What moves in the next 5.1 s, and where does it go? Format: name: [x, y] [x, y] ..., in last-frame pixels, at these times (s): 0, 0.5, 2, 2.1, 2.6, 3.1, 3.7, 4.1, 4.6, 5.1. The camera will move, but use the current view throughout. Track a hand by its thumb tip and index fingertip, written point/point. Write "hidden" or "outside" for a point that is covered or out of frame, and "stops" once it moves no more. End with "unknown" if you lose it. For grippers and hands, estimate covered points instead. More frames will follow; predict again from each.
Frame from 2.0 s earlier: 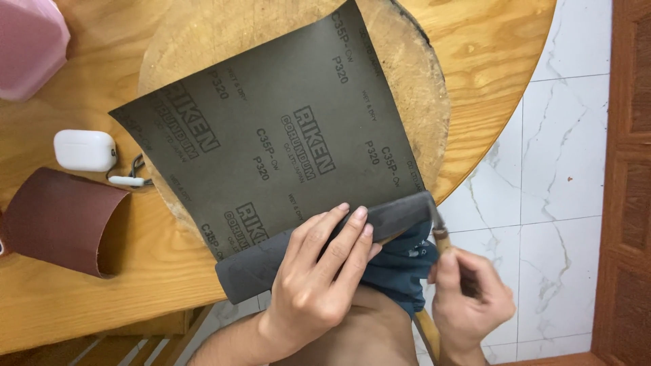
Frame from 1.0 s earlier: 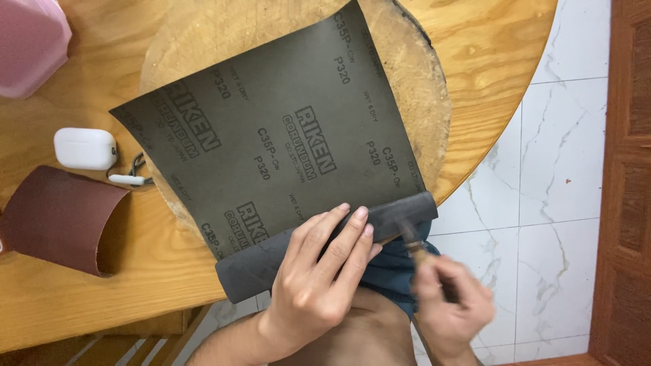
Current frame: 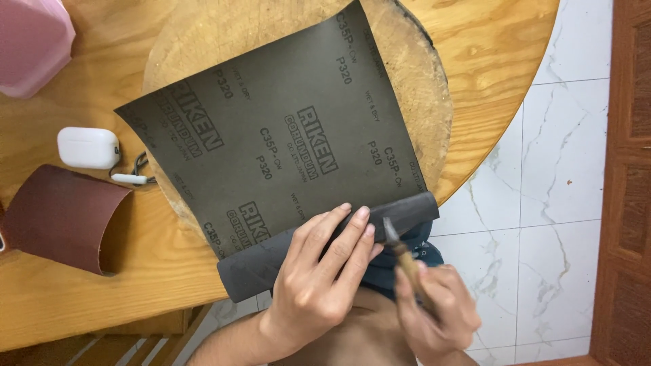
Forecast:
small wooden-handled carving knife: [408, 264] [424, 258] [434, 246] [440, 252] [446, 249] [458, 243] [462, 320] [455, 358] [447, 364] outside
left hand: [379, 242]/[369, 231] [378, 242]/[369, 232] [378, 240]/[368, 230] [377, 241]/[367, 231] [377, 242]/[367, 231] [378, 239]/[369, 231] [431, 308]/[425, 288] outside/[495, 328] outside/[497, 340] outside/[492, 348]
right hand: [401, 270]/[417, 273] [420, 260]/[434, 269] [438, 252]/[433, 259] [446, 257]/[438, 262] [452, 254]/[445, 265] [463, 244]/[455, 255] [479, 317]/[446, 328] outside/[439, 354] [458, 359]/[438, 362] [459, 362]/[429, 353]

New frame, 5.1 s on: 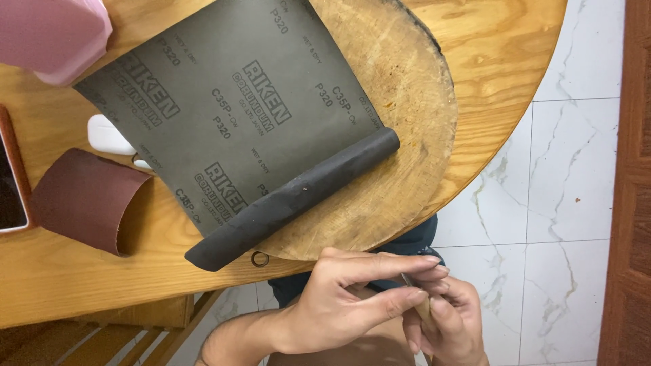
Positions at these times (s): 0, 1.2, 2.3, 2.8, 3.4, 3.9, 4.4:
small wooden-handled carving knife: [423, 307] [420, 306] [422, 308] [424, 308] [449, 355] [453, 341] [422, 321]
left hand: [419, 297]/[431, 261] [417, 293]/[425, 264] [413, 293]/[424, 269] [411, 296]/[421, 269] [386, 227]/[403, 248] [386, 228]/[398, 248] [409, 261]/[395, 249]
right hand: [437, 299]/[410, 296] [433, 295]/[400, 281] [435, 299]/[393, 275] [436, 296]/[399, 271] [452, 335]/[443, 354] [485, 359]/[467, 362] [443, 333]/[418, 305]

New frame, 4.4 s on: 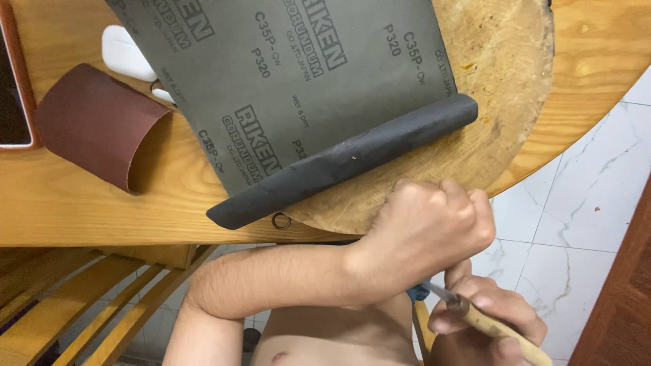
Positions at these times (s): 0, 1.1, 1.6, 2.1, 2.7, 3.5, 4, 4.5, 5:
small wooden-handled carving knife: [482, 321] [473, 308] [462, 312] [462, 312] [460, 313] [464, 311] [435, 320] [424, 317] [429, 315]
left hand: [453, 247]/[447, 232] [446, 208]/[448, 229] [440, 206]/[446, 230] [441, 207]/[447, 231] [444, 206]/[447, 230] [441, 207]/[446, 228] stops
right hand: [508, 340]/[481, 303] [494, 321]/[464, 291] [480, 322]/[453, 294] [482, 325]/[454, 293] [481, 322]/[452, 296] [484, 324]/[457, 294] [441, 348]/[426, 340] [437, 337]/[415, 334] [428, 333]/[422, 332]

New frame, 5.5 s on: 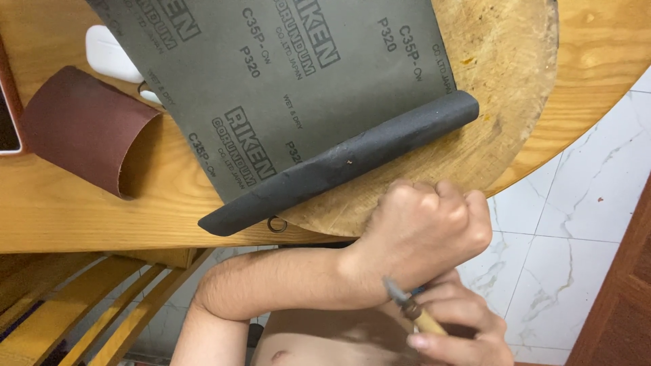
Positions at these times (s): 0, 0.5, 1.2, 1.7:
small wooden-handled carving knife: [425, 322] [435, 326] [466, 328] [579, 283]
left hand: [440, 209]/[448, 232] [440, 210]/[447, 232] [442, 214]/[447, 236] [427, 244]/[422, 252]
right hand: [441, 346]/[416, 338] [430, 348]/[426, 345] [435, 357]/[442, 350] [602, 284]/[567, 275]

